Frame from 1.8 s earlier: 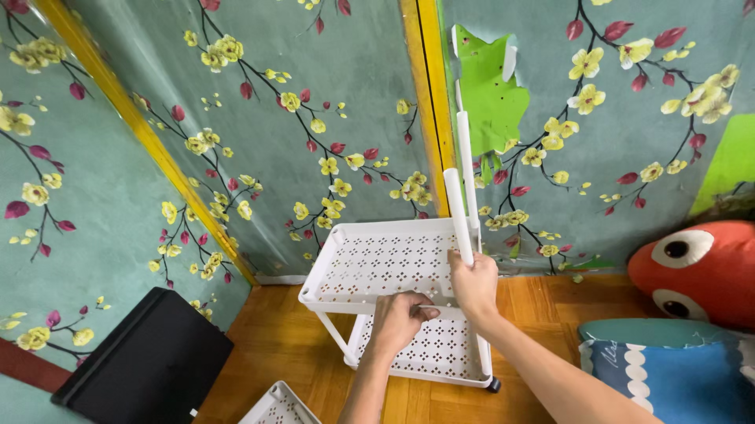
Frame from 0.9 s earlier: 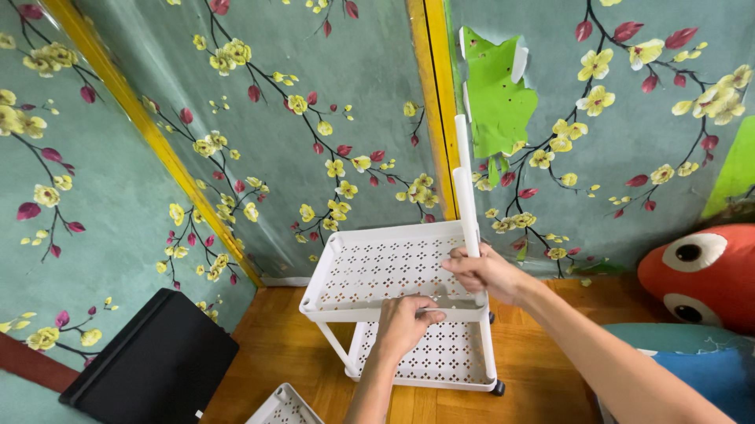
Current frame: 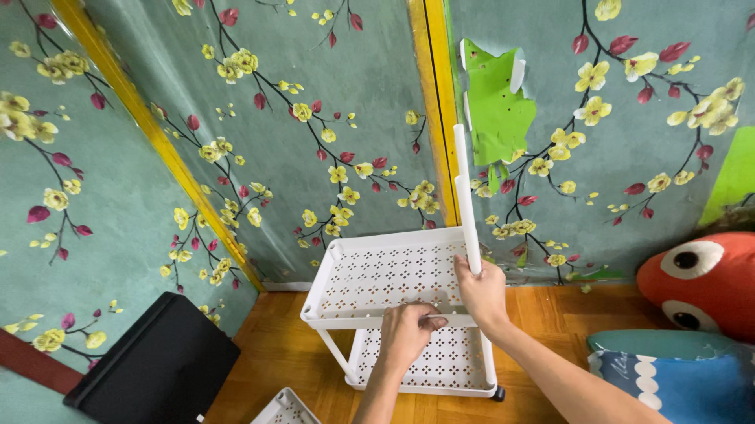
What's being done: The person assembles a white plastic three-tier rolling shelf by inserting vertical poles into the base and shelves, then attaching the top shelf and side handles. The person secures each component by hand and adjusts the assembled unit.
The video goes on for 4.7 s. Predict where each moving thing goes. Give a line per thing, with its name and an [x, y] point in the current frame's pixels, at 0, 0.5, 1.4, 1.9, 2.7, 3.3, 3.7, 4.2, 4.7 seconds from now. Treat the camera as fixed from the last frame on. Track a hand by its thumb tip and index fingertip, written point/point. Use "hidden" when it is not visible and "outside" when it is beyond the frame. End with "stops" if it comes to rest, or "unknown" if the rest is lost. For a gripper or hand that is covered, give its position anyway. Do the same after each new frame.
white rolling shelf cart: [399, 299] [400, 301] [376, 318] [376, 328] [404, 311] [398, 309] stops
white plastic pole: [470, 232] [468, 230] [440, 214] [299, 228] stops
white plastic pole: hidden hidden outside outside outside outside [278, 300] [473, 213] [454, 225]
left hand: [444, 319]/[440, 315] [448, 319]/[441, 316] [381, 339]/[366, 342] [379, 306]/[376, 292] [336, 365]/[325, 355] outside [318, 330]/[316, 330] [450, 294]/[438, 274] [454, 319]/[450, 315]
right hand: [457, 260]/[461, 281] [450, 266]/[466, 275] [449, 267]/[471, 247] [432, 331]/[427, 303] [433, 342]/[431, 325] [432, 349]/[428, 328] [427, 351]/[420, 333] [451, 253]/[448, 242] [463, 270]/[465, 257]

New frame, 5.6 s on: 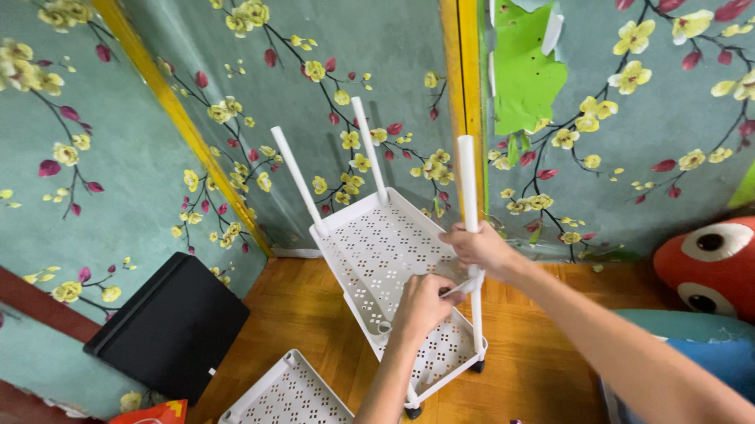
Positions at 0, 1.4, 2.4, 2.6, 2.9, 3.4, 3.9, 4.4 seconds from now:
left hand: [464, 295]/[459, 290] [463, 300]/[457, 291] [463, 297]/[456, 290] [464, 300]/[458, 290] [458, 296]/[451, 289] [443, 308]/[436, 301] stops
right hand: [446, 233]/[459, 243] [452, 244]/[469, 247] [450, 240]/[459, 251] [455, 258]/[479, 253] [456, 237]/[458, 252] [451, 240]/[472, 249] stops

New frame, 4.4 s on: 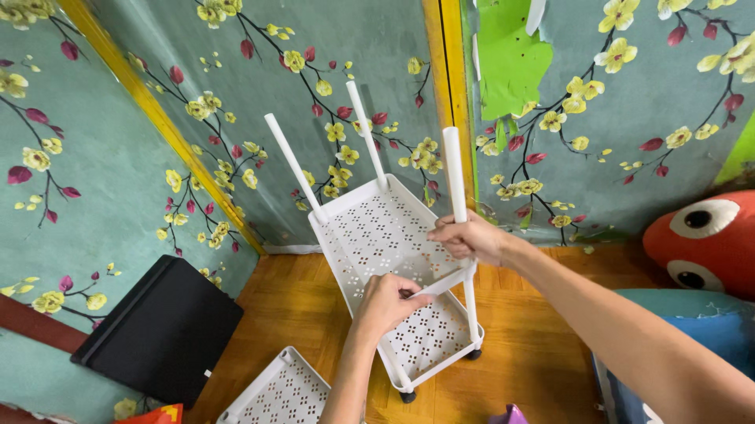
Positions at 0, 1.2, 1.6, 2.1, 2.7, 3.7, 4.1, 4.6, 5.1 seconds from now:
right hand: [433, 231]/[451, 236] [435, 235]/[457, 234] [448, 216]/[447, 231] [433, 221]/[451, 236] [428, 216]/[443, 234] [427, 236]/[435, 241] [432, 222]/[436, 237] [437, 222]/[439, 238] [428, 223]/[445, 237]

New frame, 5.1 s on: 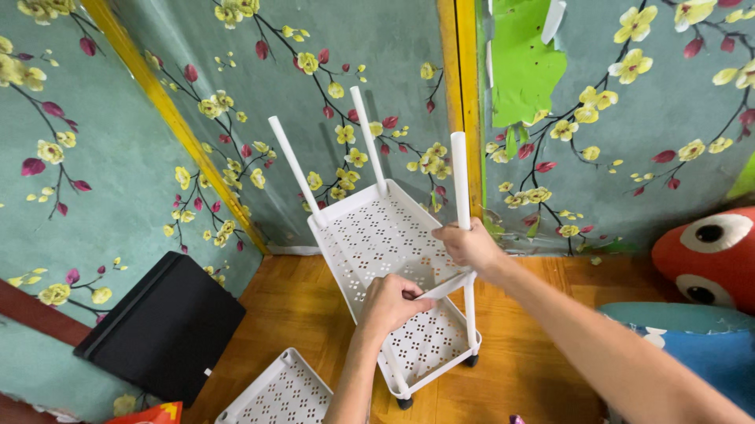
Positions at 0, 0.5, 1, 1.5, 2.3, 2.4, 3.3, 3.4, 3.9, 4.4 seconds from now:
white rolling shelf cart: [395, 277] [397, 276] [400, 274] [399, 275] [397, 275] [393, 275] [394, 279] [395, 278] [397, 276] [413, 270]
white plastic pole: hidden hidden hidden hidden outside outside [261, 410] [246, 366] [383, 201] [428, 214]
left hand: [433, 303]/[423, 298] [437, 299]/[426, 299] [436, 301]/[425, 295] [436, 302]/[425, 297] [384, 303]/[377, 286] [328, 304]/[323, 293] [300, 416]/[284, 418] [290, 376]/[277, 376] [391, 269]/[380, 247] [416, 325]/[408, 302]
right hand: [437, 231]/[453, 245] [440, 239]/[458, 244] [439, 225]/[466, 231] [440, 227]/[453, 241] [448, 238]/[480, 214] [449, 257]/[486, 230] [404, 332]/[397, 313] [412, 334]/[400, 313] [416, 266]/[409, 244] [424, 268]/[423, 249]

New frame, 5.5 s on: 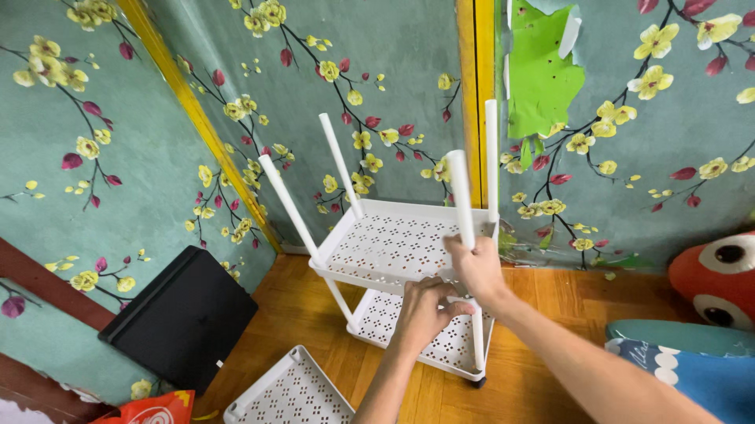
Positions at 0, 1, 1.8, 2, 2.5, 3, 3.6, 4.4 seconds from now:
white rolling shelf cart: [410, 273] [420, 274] [418, 268] [419, 269] [423, 263] [418, 266] [424, 267] [429, 260]
left hand: [474, 310]/[460, 298] [469, 321]/[457, 304] [449, 308]/[438, 297] [446, 308]/[436, 299] [448, 302]/[438, 294] [451, 301]/[441, 293] [459, 303]/[447, 294] [455, 305]/[446, 297]
right hand: [445, 242]/[454, 261] [444, 271]/[464, 271] [442, 258]/[453, 268] [444, 248]/[452, 267] [449, 240]/[453, 265] [448, 244]/[455, 265] [457, 230]/[462, 257] [452, 247]/[457, 269]

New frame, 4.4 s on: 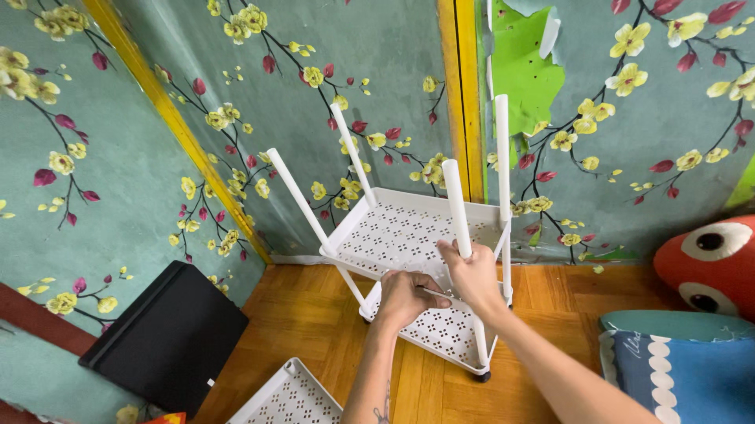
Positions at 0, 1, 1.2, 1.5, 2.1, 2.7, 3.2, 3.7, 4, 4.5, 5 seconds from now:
white plastic pole: [459, 220] [470, 217] [468, 220] [474, 216] [470, 215] [476, 208] [475, 209] [477, 206] [472, 207] stops
left hand: [447, 305]/[437, 297] [462, 301]/[450, 294] [462, 304]/[449, 295] [464, 302]/[451, 294] [460, 300]/[449, 294] [463, 298]/[449, 290] [465, 295]/[451, 285] [464, 296]/[448, 286] [462, 295]/[449, 288] [457, 295]/[446, 289] [455, 300]/[444, 291]
right hand: [441, 247]/[447, 269] [462, 248]/[462, 264] [448, 255]/[466, 274] [457, 238]/[465, 263] [456, 240]/[459, 262] [455, 225]/[462, 250] [449, 220]/[469, 236] [451, 228]/[473, 242] [455, 223]/[464, 247] [456, 235]/[458, 256] [448, 225]/[456, 249]

